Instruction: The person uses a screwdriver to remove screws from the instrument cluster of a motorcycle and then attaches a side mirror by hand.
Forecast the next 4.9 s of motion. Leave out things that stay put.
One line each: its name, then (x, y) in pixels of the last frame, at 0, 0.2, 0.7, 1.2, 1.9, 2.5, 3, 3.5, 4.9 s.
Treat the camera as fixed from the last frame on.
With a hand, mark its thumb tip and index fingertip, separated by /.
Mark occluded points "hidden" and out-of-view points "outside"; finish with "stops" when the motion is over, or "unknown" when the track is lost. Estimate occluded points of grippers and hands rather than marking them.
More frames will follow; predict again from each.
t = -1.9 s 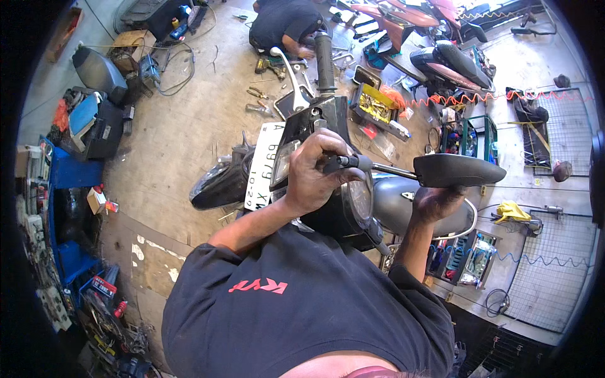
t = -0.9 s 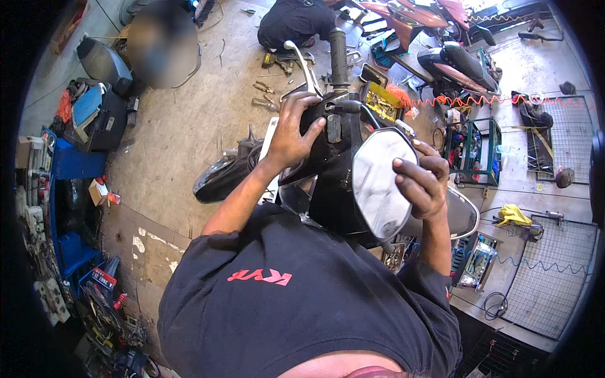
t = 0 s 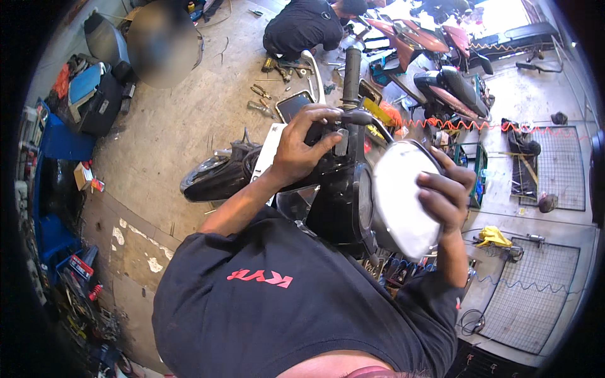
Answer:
black side mirror with stem: (405, 192) (427, 219) (432, 245) (430, 247) (428, 246) (428, 248) (436, 249) (464, 200) (391, 191)
left hand: (338, 138)/(334, 115) (353, 147)/(350, 125) (365, 149)/(351, 159) (368, 165)/(358, 149) (359, 169)/(356, 147) (361, 167)/(353, 154) (365, 176)/(353, 163) (368, 211)/(366, 184) (332, 140)/(330, 116)
right hand: (410, 194)/(418, 194) (430, 226)/(446, 224) (436, 263)/(451, 255) (436, 262)/(448, 257) (438, 259)/(447, 256) (433, 265)/(446, 257) (443, 253)/(458, 250) (480, 212)/(501, 186) (390, 201)/(400, 185)

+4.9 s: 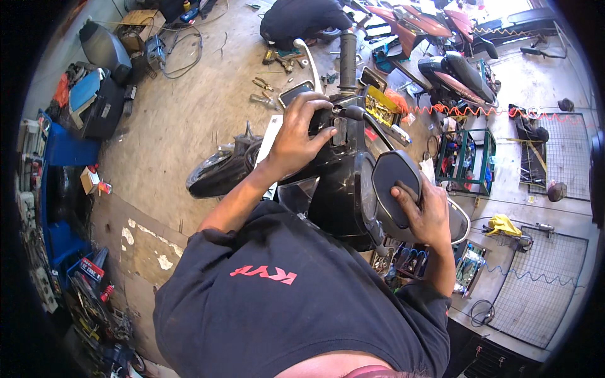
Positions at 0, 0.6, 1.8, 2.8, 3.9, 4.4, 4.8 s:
black side mirror with stem: (394, 181) (379, 170) hidden (374, 55) (251, 150) (258, 89) (387, 59)
left hand: (331, 130)/(327, 106) (336, 130)/(334, 104) (331, 164)/(335, 135) (351, 117)/(344, 99) (349, 126)/(345, 102) (349, 122)/(334, 97) (325, 90)/(315, 76)
right hand: (393, 192)/(403, 175) (379, 187)/(400, 145) (322, 233)/(299, 224) outside (279, 178)/(246, 175) (265, 112)/(247, 106) (394, 23)/(393, 14)

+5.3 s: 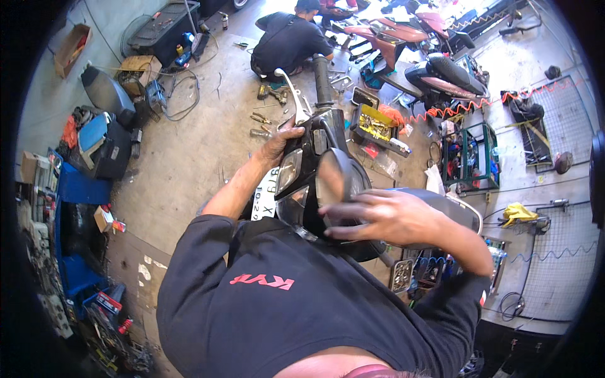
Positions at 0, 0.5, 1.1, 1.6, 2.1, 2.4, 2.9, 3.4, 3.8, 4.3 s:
black side mirror with stem: (336, 181) (306, 68) (231, 136) (312, 187) (380, 127) (238, 120) (301, 180) (367, 153) (336, 71) (365, 88)
right hand: (365, 232)/(336, 229) (284, 46)/(277, 37) (260, 180)/(245, 170) (360, 215)/(337, 207) (416, 125)/(398, 122) (272, 151)/(277, 144) (332, 195)/(345, 193) (407, 164)/(398, 164) (341, 50)/(344, 48) (388, 91)/(377, 68)

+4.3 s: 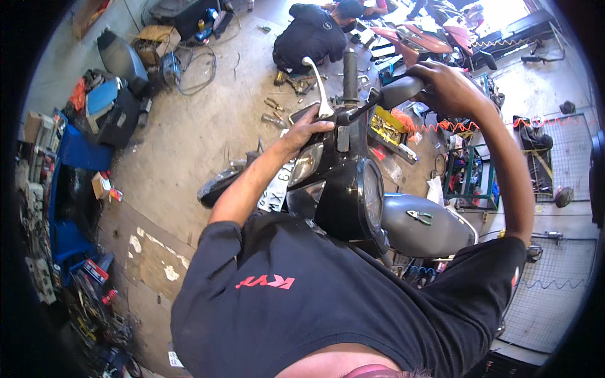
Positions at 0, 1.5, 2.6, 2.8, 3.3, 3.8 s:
black side mirror with stem: (397, 93) (367, 69) (343, 71) (351, 77) (356, 75) (338, 71)
left hand: (334, 126)/(337, 110) (354, 111)/(346, 100) (338, 116)/(338, 105) (334, 119)/(333, 109) stops
right hand: (418, 100)/(411, 75) (381, 50)/(368, 44) (336, 72)/(356, 11) (348, 60)/(370, 18) (360, 50)/(386, 25) (332, 57)/(331, 13)

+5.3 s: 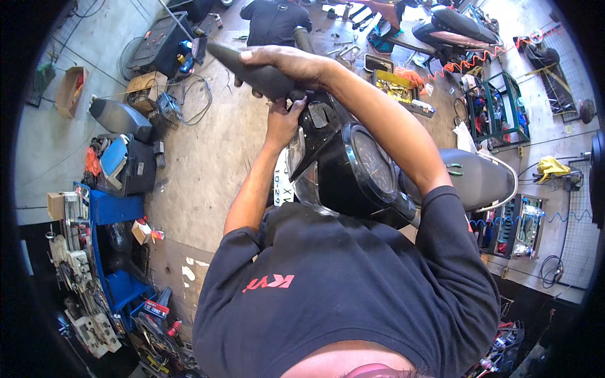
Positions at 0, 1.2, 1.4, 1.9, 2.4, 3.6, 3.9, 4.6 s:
black side mirror with stem: (255, 74) (307, 31) (305, 35) (262, 33) stops
left hand: (303, 100)/(300, 91) (295, 93)/(293, 88) (294, 87)/(294, 84) (305, 87)/(314, 86) (258, 77)/(259, 71) (293, 80)/(276, 64) (306, 103)/(295, 86) (310, 155)/(300, 144)
right hand: (240, 59)/(235, 75) (374, 72)/(378, 55) (385, 137)/(390, 118) (364, 167)/(375, 138) (387, 107)/(383, 98) (320, 108)/(313, 69) (316, 102)/(313, 71) (351, 163)/(374, 115)

